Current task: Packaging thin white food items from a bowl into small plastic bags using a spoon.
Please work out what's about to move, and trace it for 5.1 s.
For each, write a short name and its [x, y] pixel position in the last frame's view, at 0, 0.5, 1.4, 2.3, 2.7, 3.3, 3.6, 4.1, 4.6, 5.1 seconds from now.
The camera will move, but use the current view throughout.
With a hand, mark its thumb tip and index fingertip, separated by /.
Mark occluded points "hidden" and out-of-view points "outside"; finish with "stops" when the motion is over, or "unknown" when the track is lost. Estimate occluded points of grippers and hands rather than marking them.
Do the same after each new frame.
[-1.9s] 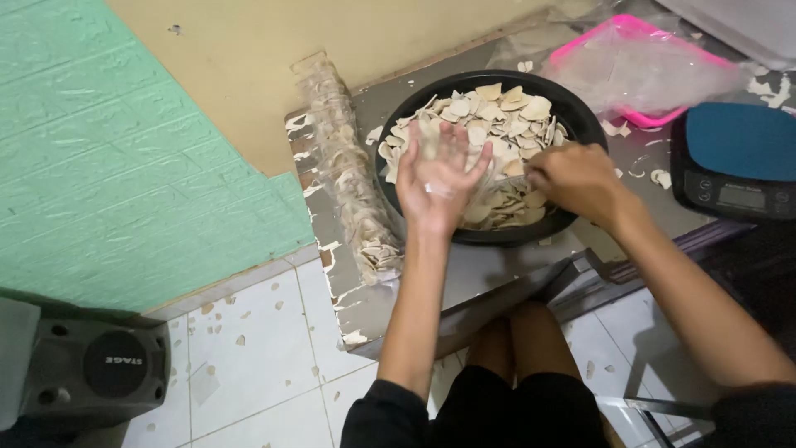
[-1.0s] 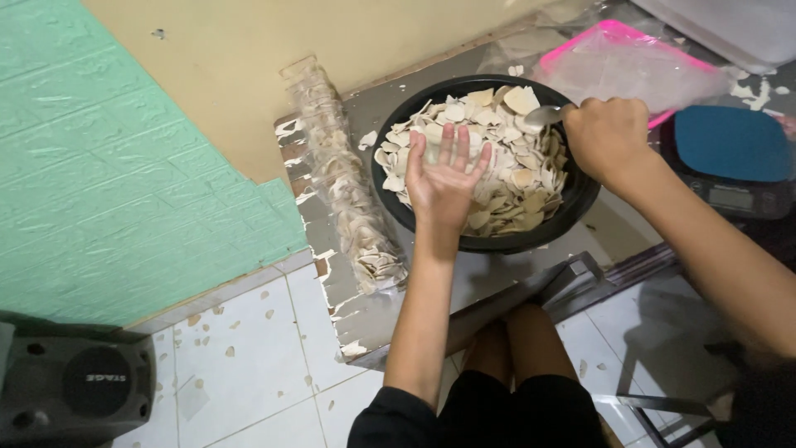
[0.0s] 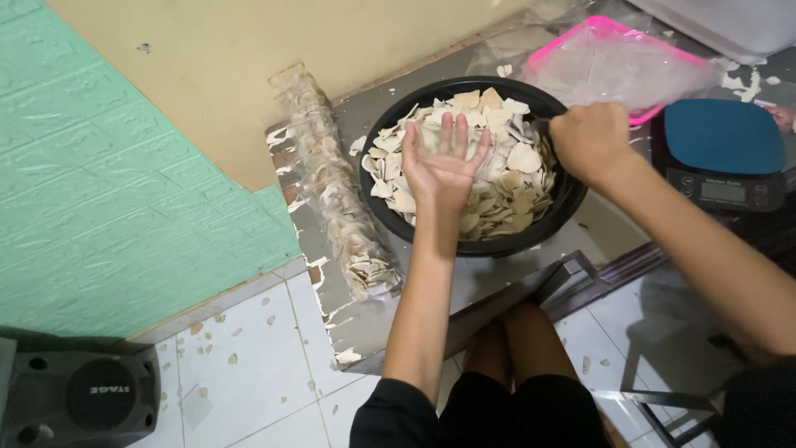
metal spoon: [539, 126] [536, 156] [522, 161] [537, 171] [533, 175] [494, 180] [504, 174] [509, 164] [559, 156] [560, 157]
small clear plastic bag: [460, 157] [460, 158] [456, 156] [446, 185] stops
left hand: [408, 122]/[421, 124] [409, 124]/[419, 125] [406, 126]/[416, 128] [394, 158]/[402, 158] [394, 160]/[401, 158] [397, 159]/[402, 156] [389, 160]/[399, 153] [379, 164]/[393, 150] [386, 168]/[394, 148] [389, 165]/[395, 150]
right hand: [570, 132]/[571, 139] [564, 154]/[566, 160] [527, 152]/[521, 161] [560, 141]/[539, 165] [552, 148]/[534, 171] [496, 168]/[482, 185] [506, 157]/[496, 173] [525, 149]/[505, 160] [571, 109]/[572, 126] [564, 117]/[578, 144]

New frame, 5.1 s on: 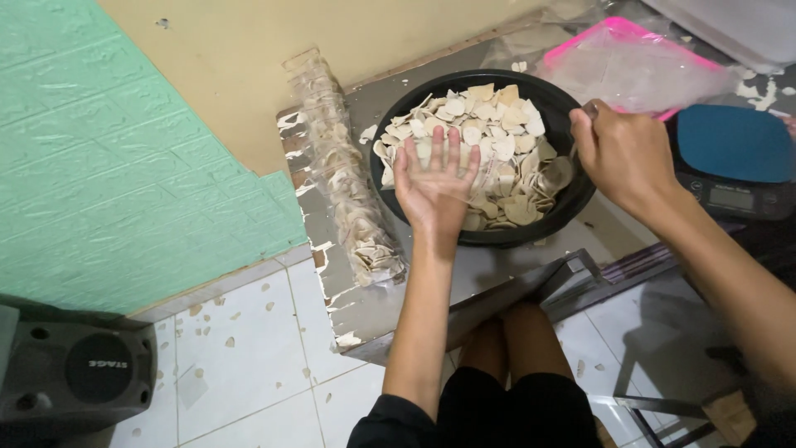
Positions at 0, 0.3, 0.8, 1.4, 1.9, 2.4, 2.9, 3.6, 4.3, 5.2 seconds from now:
metal spoon: [572, 152] [572, 159] [548, 168] [537, 167] [544, 170] [560, 161] [570, 154] [518, 158] [553, 162] [507, 167]
left hand: [401, 150]/[407, 137] [402, 150]/[408, 135] [402, 148]/[413, 138] [406, 148]/[415, 140] [412, 145]/[419, 139] [415, 145]/[419, 138] [400, 152]/[409, 135] [405, 150]/[417, 133] [399, 155]/[418, 136] [426, 153]/[435, 143]
right hand: [580, 111]/[591, 140] [581, 116]/[586, 141] [532, 167]/[544, 182] [529, 144]/[528, 178] [550, 149]/[531, 171] [573, 138]/[552, 157] [599, 124]/[573, 148] [553, 126]/[532, 147] [568, 132]/[563, 151] [546, 167]/[541, 172]

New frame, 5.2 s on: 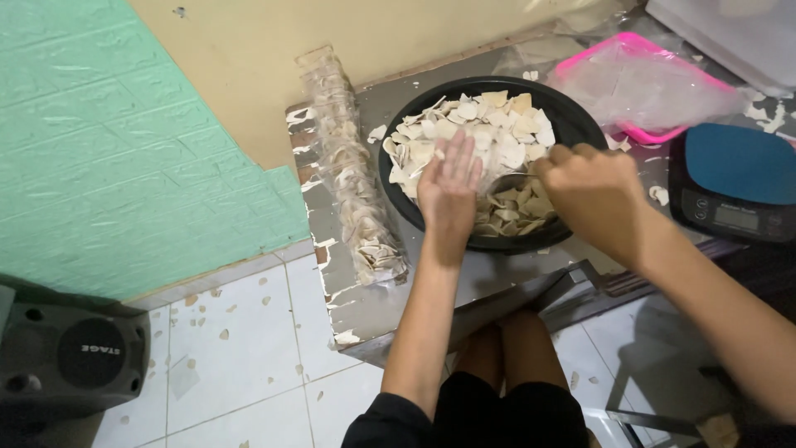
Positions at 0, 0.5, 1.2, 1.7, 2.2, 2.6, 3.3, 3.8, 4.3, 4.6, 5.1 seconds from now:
metal spoon: [519, 175] [503, 188] [511, 207] [509, 205] [557, 158] [516, 164] [541, 128] [518, 123] [557, 122] [550, 177] [529, 206]
small clear plastic bag: [466, 164] [468, 168] [467, 167] [468, 170] [471, 167] [475, 169] [480, 165] [477, 159] [469, 174] [473, 179] [473, 179]
left hand: [438, 156]/[447, 147] [444, 157]/[453, 153] [439, 154]/[455, 141] [445, 154]/[453, 140] [433, 160]/[452, 139] [444, 151]/[477, 137] [456, 150]/[477, 140] [455, 148]/[483, 138] [430, 157]/[427, 140] [439, 155]/[440, 138] [441, 153]/[442, 139]
right hand: [558, 178]/[553, 182] [518, 195]/[510, 179] [496, 236]/[515, 215] [503, 219]/[520, 209] [566, 173]/[602, 179] [530, 175]/[551, 167] [576, 106]/[591, 116] [510, 161]/[515, 163] [576, 132]/[568, 142] [576, 175]/[567, 181] [516, 221]/[535, 217]

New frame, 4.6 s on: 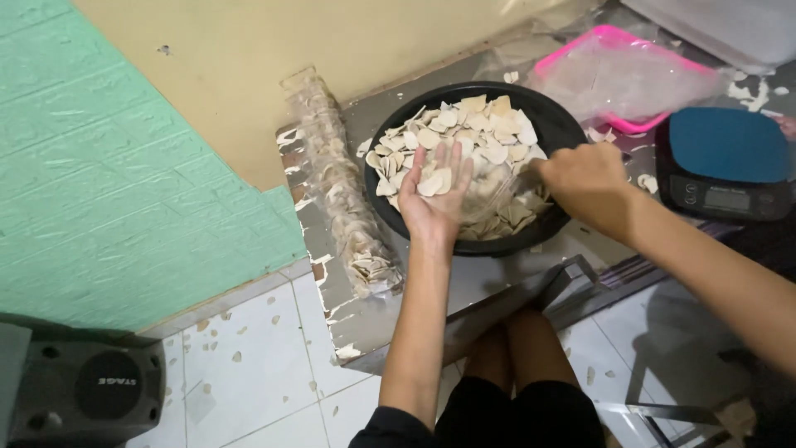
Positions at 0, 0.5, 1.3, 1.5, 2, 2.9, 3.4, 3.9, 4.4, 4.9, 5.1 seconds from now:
metal spoon: [532, 177] [512, 208] [541, 171] [557, 151] [501, 179] [480, 150] [485, 127] [471, 170] [496, 175] [510, 163] [483, 165]
small clear plastic bag: [456, 185] [456, 186] [449, 184] [447, 187] [445, 182] [449, 172] [449, 170] [444, 172] stops
left hand: [421, 165]/[420, 148] [422, 164]/[423, 150] [409, 168]/[416, 153] [406, 168]/[414, 153] [395, 174]/[411, 156] [407, 165]/[433, 149] [412, 165]/[441, 142] [406, 166]/[438, 139] [404, 172]/[411, 147] [403, 174]/[425, 145] [403, 157]/[429, 145]
right hand: [557, 173]/[549, 180] [500, 224]/[520, 218] [523, 190]/[543, 184] [540, 165]/[566, 159] [486, 197]/[538, 204] [470, 159]/[500, 160] [521, 122]/[498, 117] [511, 158]/[457, 166] [538, 182]/[502, 164] [549, 166]/[515, 153] [517, 175]/[488, 163]

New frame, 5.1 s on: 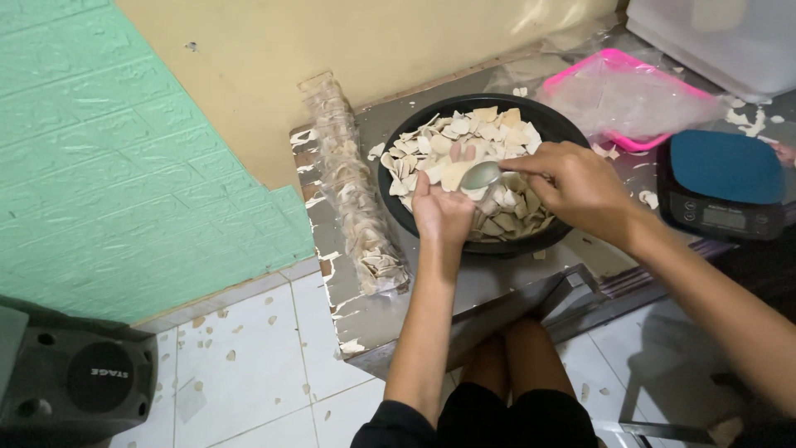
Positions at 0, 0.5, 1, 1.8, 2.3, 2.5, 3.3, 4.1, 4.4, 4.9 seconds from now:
metal spoon: [500, 169] [496, 168] [550, 196] [512, 210] [520, 207] [531, 198] [525, 161] [499, 118] [511, 149] [529, 112]
left hand: [420, 160]/[446, 150] [432, 163]/[460, 160] [422, 171]/[437, 171] [426, 175]/[427, 161] [426, 178]/[427, 165] [424, 177]/[425, 164] [420, 170]/[420, 154] [423, 173]/[459, 150] [423, 171]/[461, 151] [422, 170]/[458, 144]
right hand: [532, 180]/[505, 168] [535, 172]/[503, 161] [577, 182]/[589, 203] [497, 219]/[531, 217] [494, 223]/[527, 205] [502, 214]/[535, 206] [494, 171]/[568, 168] [526, 113]/[513, 111] [538, 143]/[521, 143] [551, 123]/[533, 116]

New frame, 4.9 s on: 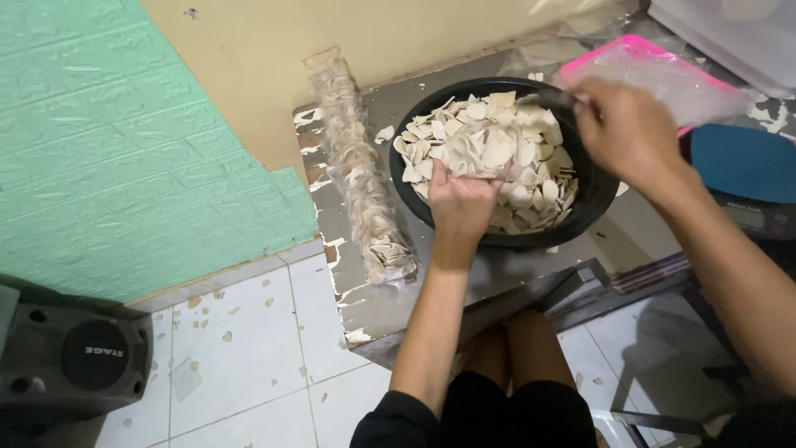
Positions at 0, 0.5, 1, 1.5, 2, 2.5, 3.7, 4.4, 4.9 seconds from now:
metal spoon: [560, 98] [538, 185] [569, 187] stops
small clear plastic bag: [480, 152] [473, 144] [494, 137] [499, 136] [540, 168] [538, 235] [438, 299] [400, 293] [395, 290]
left hand: [436, 157]/[474, 130] [432, 158]/[469, 133] [448, 146]/[471, 131] [465, 148]/[475, 140] [545, 201]/[506, 161] [561, 280]/[530, 226] [446, 317]/[424, 292] [404, 309]/[387, 311] [402, 306]/[374, 288]
right hand: [579, 112]/[559, 104] [515, 149]/[508, 124] [561, 131]/[548, 125] [494, 165]/[511, 149] [563, 169]/[564, 147] [579, 230]/[570, 223] [465, 282]/[453, 275] [428, 299]/[425, 287] [420, 308]/[416, 297]

